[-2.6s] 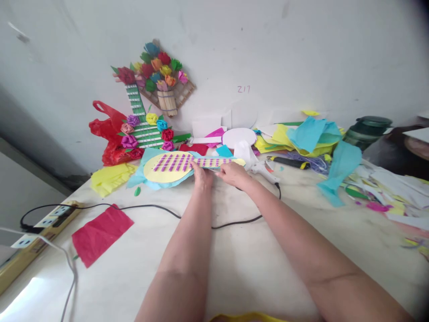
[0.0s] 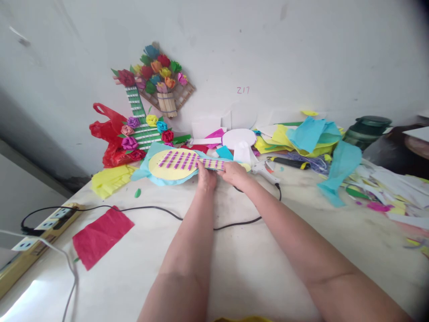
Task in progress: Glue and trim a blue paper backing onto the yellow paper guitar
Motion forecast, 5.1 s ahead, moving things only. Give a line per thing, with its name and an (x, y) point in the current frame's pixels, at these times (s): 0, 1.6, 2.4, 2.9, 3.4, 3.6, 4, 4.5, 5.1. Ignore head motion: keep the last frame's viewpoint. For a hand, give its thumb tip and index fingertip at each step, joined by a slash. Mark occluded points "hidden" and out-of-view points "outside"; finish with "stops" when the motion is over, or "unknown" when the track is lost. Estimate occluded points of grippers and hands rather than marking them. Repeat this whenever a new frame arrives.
yellow paper guitar with blue backing: (191, 161) (188, 161) (196, 156) (196, 155) (196, 156) (196, 156) (197, 155) (202, 152) (209, 152)
left hand: (197, 161)/(205, 154) (195, 159)/(205, 153) (202, 156)/(213, 151) (203, 156)/(214, 151) (201, 156)/(210, 149) (201, 156)/(209, 149) (203, 156)/(213, 152) (214, 160)/(214, 151) (196, 159)/(197, 155)
right hand: (219, 172)/(223, 170) (216, 173)/(218, 166) (219, 170)/(221, 153) (220, 169)/(221, 154) (219, 166)/(219, 152) (222, 166)/(220, 151) (219, 172)/(218, 153) (221, 169)/(222, 151) (228, 167)/(227, 150)

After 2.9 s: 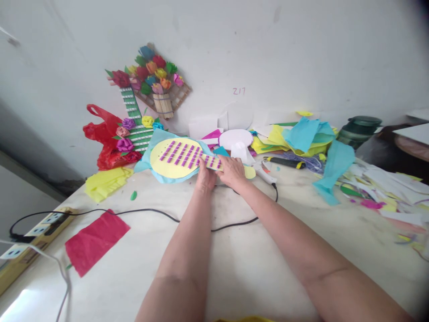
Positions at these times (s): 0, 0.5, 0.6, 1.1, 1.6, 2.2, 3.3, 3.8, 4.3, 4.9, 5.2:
yellow paper guitar with blue backing: (192, 157) (192, 157) (192, 157) (194, 156) (199, 153) (206, 153) (204, 151) (204, 151) (203, 150) (192, 146) (189, 146)
black-handled scissors: (234, 189) (234, 189) (234, 189) (234, 189) (234, 189) (234, 189) (234, 189) (222, 183) (222, 179) (226, 179) (230, 178)
left hand: (199, 157)/(210, 152) (198, 157)/(207, 150) (198, 157)/(206, 150) (200, 157)/(210, 153) (211, 161)/(211, 152) (193, 160)/(194, 156) (197, 160)/(198, 158) (198, 160)/(198, 158) (197, 159)/(198, 158) (190, 158)/(186, 154) (188, 159)/(184, 154)
right hand: (217, 170)/(217, 155) (216, 167)/(215, 153) (219, 167)/(216, 152) (216, 173)/(215, 154) (218, 170)/(219, 152) (225, 167)/(224, 151) (219, 169)/(220, 164) (230, 186)/(224, 183) (229, 179)/(224, 179) (237, 181)/(232, 181) (237, 181)/(231, 178)

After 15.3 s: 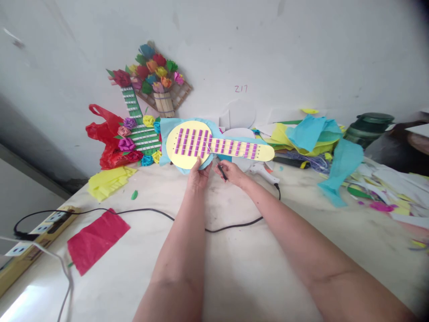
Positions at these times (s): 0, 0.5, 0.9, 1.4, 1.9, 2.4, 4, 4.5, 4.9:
yellow paper guitar with blue backing: (204, 144) (198, 144) (197, 145) (200, 145) (200, 145) (200, 145) (202, 146) (214, 146) (220, 148)
black-handled scissors: (219, 164) (221, 166) (232, 168) (228, 166) (228, 166) (228, 166) (223, 180) (225, 185) (225, 185)
left hand: (199, 158)/(197, 153) (195, 158)/(192, 153) (194, 157)/(190, 152) (195, 158)/(190, 154) (196, 159)/(192, 154) (196, 159)/(191, 154) (197, 159)/(192, 154) (205, 160)/(204, 154) (210, 161)/(210, 156)
right hand: (215, 170)/(217, 169) (217, 172)/(221, 172) (229, 175)/(233, 175) (227, 176)/(229, 171) (226, 175)/(229, 173) (226, 175)/(228, 172) (223, 186)/(228, 184) (217, 161)/(218, 164) (227, 157)/(226, 158)

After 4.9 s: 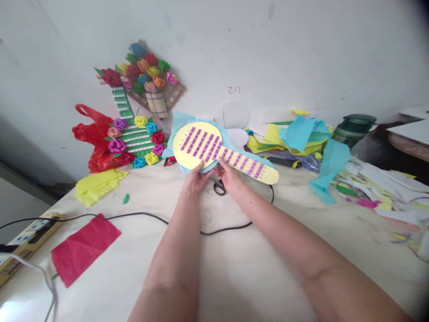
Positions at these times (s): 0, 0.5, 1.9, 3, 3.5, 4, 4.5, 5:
right hand: (220, 158)/(220, 159) (224, 157)/(222, 159) (224, 157)/(223, 159) (214, 165)/(220, 169) stops

